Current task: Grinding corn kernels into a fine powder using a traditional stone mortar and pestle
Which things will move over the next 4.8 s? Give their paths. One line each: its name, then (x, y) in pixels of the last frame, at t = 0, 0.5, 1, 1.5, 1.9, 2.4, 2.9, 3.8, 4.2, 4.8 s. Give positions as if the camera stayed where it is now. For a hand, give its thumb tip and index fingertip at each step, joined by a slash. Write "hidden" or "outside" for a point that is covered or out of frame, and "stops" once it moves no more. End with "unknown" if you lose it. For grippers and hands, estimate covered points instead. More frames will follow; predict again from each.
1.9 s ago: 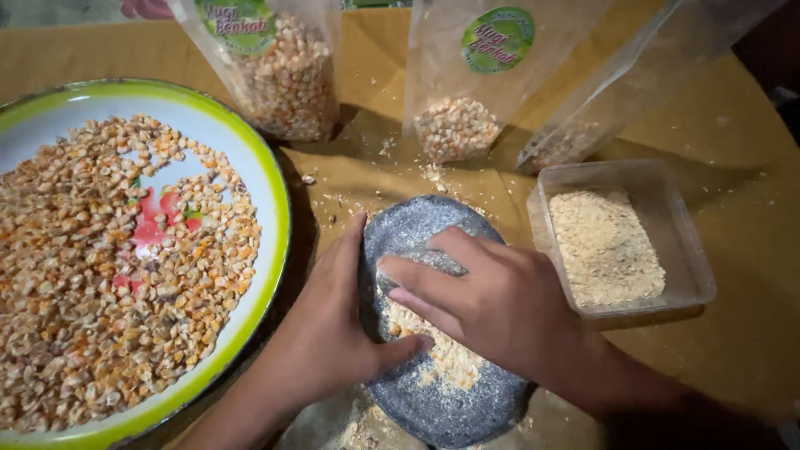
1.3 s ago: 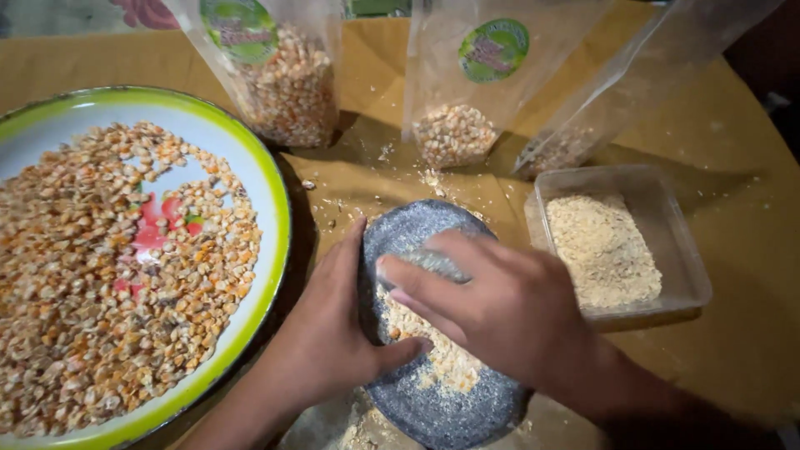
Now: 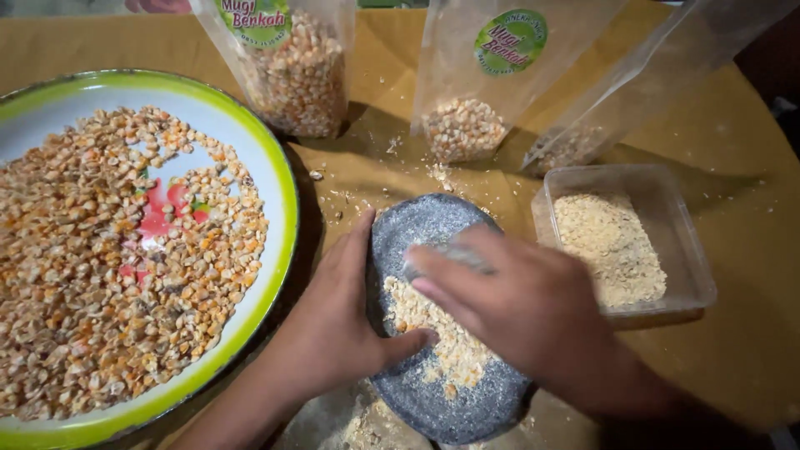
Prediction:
gray oval stone pestle: (450, 266) (451, 263) (484, 227) (453, 260) (450, 263) (452, 260) (452, 262) (432, 283) (437, 277) (436, 273)
left hand: (431, 340)/(365, 212) (431, 339)/(369, 213) (401, 321)/(376, 212) (403, 288)/(393, 217) (401, 337)/(366, 197) (415, 341)/(370, 198) (425, 347)/(383, 206) (413, 321)/(384, 210) (415, 324)/(384, 210) (415, 333)/(383, 208)
right hand: (422, 285)/(415, 258) (421, 274)/(420, 255) (449, 247)/(451, 208) (419, 270)/(414, 249) (430, 281)/(411, 249) (430, 280)/(416, 250) (437, 284)/(412, 264) (415, 303)/(389, 287) (408, 300)/(398, 270) (409, 294)/(396, 266)

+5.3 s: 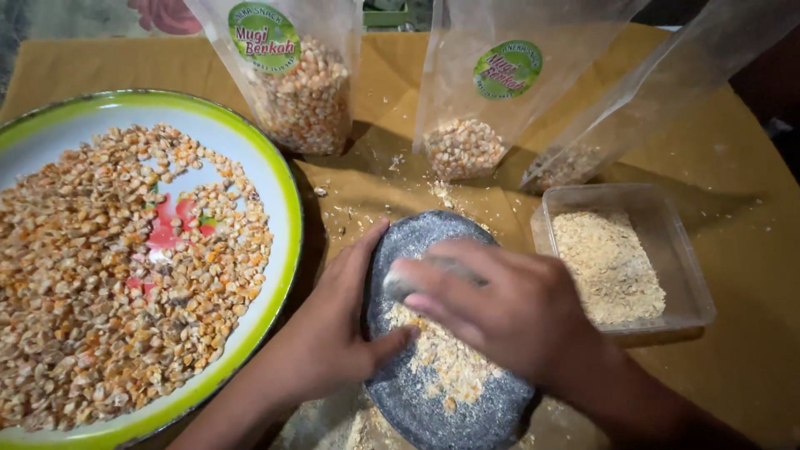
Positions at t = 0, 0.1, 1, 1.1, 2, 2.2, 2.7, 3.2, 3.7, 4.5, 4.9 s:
gray oval stone pestle: (438, 280) (454, 266) (450, 257) (450, 259) (430, 289) (441, 284) (433, 291) (433, 299) (432, 308) (474, 254) (461, 262)
left hand: (410, 334)/(386, 225) (416, 335)/(386, 223) (412, 341)/(385, 224) (413, 327)/(388, 226) (427, 345)/(391, 224) (417, 339)/(385, 224) (426, 383)/(367, 221) (432, 376)/(387, 224) (427, 374)/(389, 229) (403, 312)/(392, 228) (408, 301)/(398, 233)
right hand: (411, 301)/(403, 267) (430, 281)/(431, 241) (420, 271)/(416, 245) (417, 275)/(416, 246) (402, 305)/(395, 284) (412, 303)/(406, 274) (398, 307)/(395, 284) (402, 321)/(393, 296) (394, 325)/(388, 304) (445, 258)/(448, 233) (435, 276)/(434, 237)

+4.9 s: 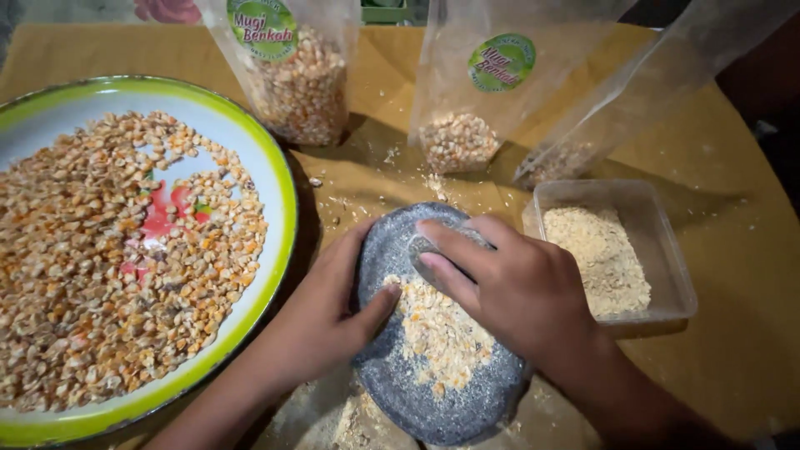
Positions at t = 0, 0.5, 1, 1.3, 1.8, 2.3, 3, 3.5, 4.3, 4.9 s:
gray oval stone pestle: (452, 251) (477, 255) (471, 244) (468, 269) (478, 277) (482, 279) (468, 282) (482, 284) (489, 284) (494, 289)
left hand: (400, 288)/(392, 222) (400, 284)/(391, 221) (401, 288)/(390, 221) (403, 292)/(393, 221) (402, 290)/(392, 221) (403, 296)/(390, 221) (399, 304)/(389, 223) (403, 297)/(391, 223) (400, 298)/(393, 224) (396, 305)/(390, 224)
right hand: (427, 264)/(426, 226) (478, 296)/(450, 230) (443, 252)/(457, 206) (440, 282)/(431, 262) (462, 279)/(451, 252) (465, 285)/(451, 257) (451, 285)/(441, 257) (462, 291)/(446, 257) (462, 300)/(452, 265) (474, 303)/(464, 272)

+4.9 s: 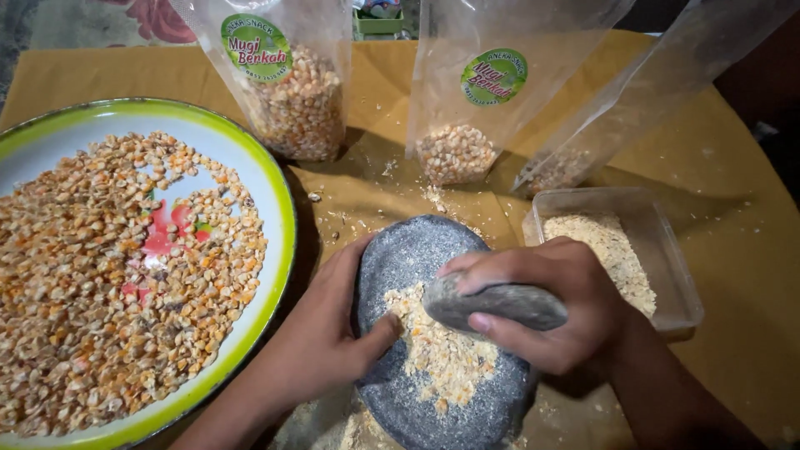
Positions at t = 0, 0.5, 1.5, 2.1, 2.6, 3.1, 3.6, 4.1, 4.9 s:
gray oval stone pestle: (492, 305) (466, 314) (465, 302) (453, 310) (475, 306) (459, 316) (449, 334) (460, 318) (467, 338)
left hand: (395, 321)/(388, 238) (407, 339)/(380, 235) (396, 338)/(376, 232) (413, 367)/(378, 231) (410, 351)/(378, 231) (409, 352)/(380, 232) (418, 371)/(379, 231) stops
right hand: (472, 319)/(461, 289) (440, 333)/(434, 302) (450, 314)/(441, 279) (435, 320)/(422, 286) (459, 311)/(447, 277) (441, 324)/(432, 290) (423, 346)/(416, 312) (443, 326)/(434, 292) (447, 353)/(425, 319)

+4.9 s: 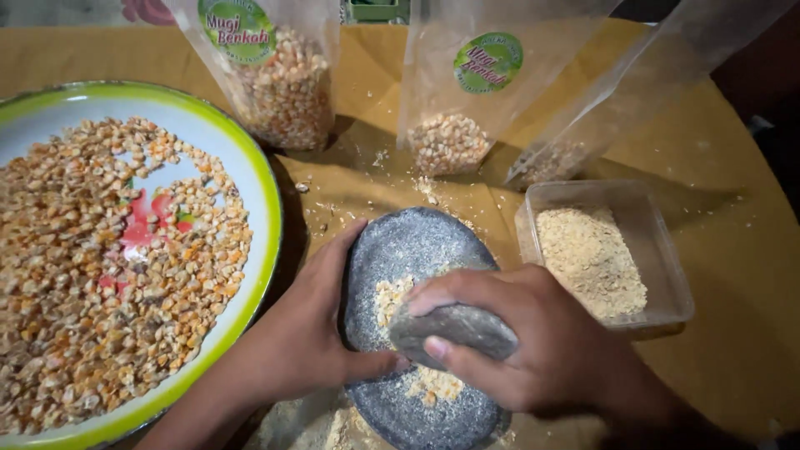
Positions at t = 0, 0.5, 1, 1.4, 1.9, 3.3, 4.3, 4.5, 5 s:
gray oval stone pestle: (455, 333) (492, 375) (469, 329) (474, 309) (459, 318) (448, 299) (442, 309) stops
left hand: (406, 366)/(369, 222) (399, 363)/(365, 221) (377, 328)/(370, 221) (376, 315)/(372, 222) (383, 327)/(369, 222) (388, 315)/(369, 224) (398, 335)/(370, 223) (404, 345)/(369, 222) (405, 356)/(368, 222)
right hand: (435, 348)/(413, 313) (484, 402)/(445, 369) (454, 345)/(428, 306) (458, 320)/(445, 281) (442, 332)/(426, 289) (427, 307)/(424, 269) (423, 322)/(416, 281) (425, 324)/(418, 283) (423, 331)/(405, 284)

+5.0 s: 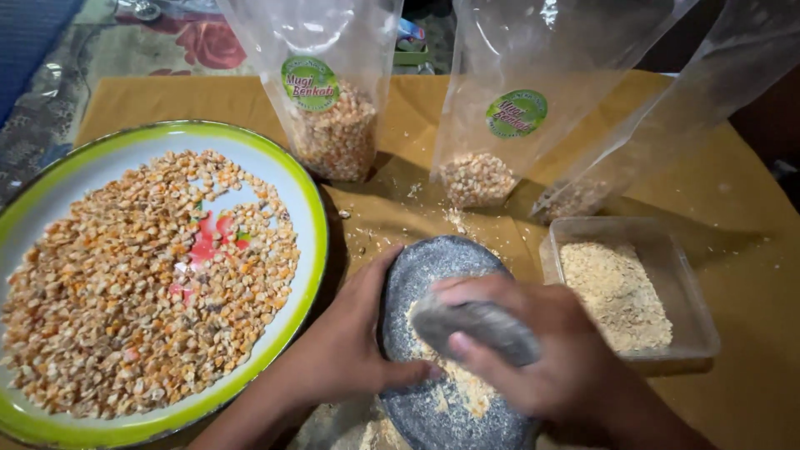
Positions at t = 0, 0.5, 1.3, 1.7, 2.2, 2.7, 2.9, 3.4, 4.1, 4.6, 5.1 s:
gray oval stone pestle: (475, 330) (492, 329) (504, 288) (469, 310) (469, 321) (499, 304) (486, 308) (504, 309) (464, 320) (464, 316) (480, 283)
left hand: (434, 373)/(404, 247) (431, 366)/(403, 248) (434, 368)/(409, 248) (432, 367)/(407, 249) (432, 366)/(405, 247) (435, 358)/(407, 249) (433, 359)/(406, 250) (431, 355)/(409, 251) (423, 366)/(403, 248) (429, 374)/(406, 249) (418, 329)/(406, 249)
right hand: (455, 346)/(440, 302) (474, 340)/(457, 300) (492, 289)/(483, 257) (456, 320)/(445, 281) (446, 353)/(436, 300) (482, 313)/(470, 271) (468, 329)/(451, 275) (487, 312)/(474, 281) (448, 331)/(438, 290) (452, 320)/(441, 282) (466, 283)/(466, 244)

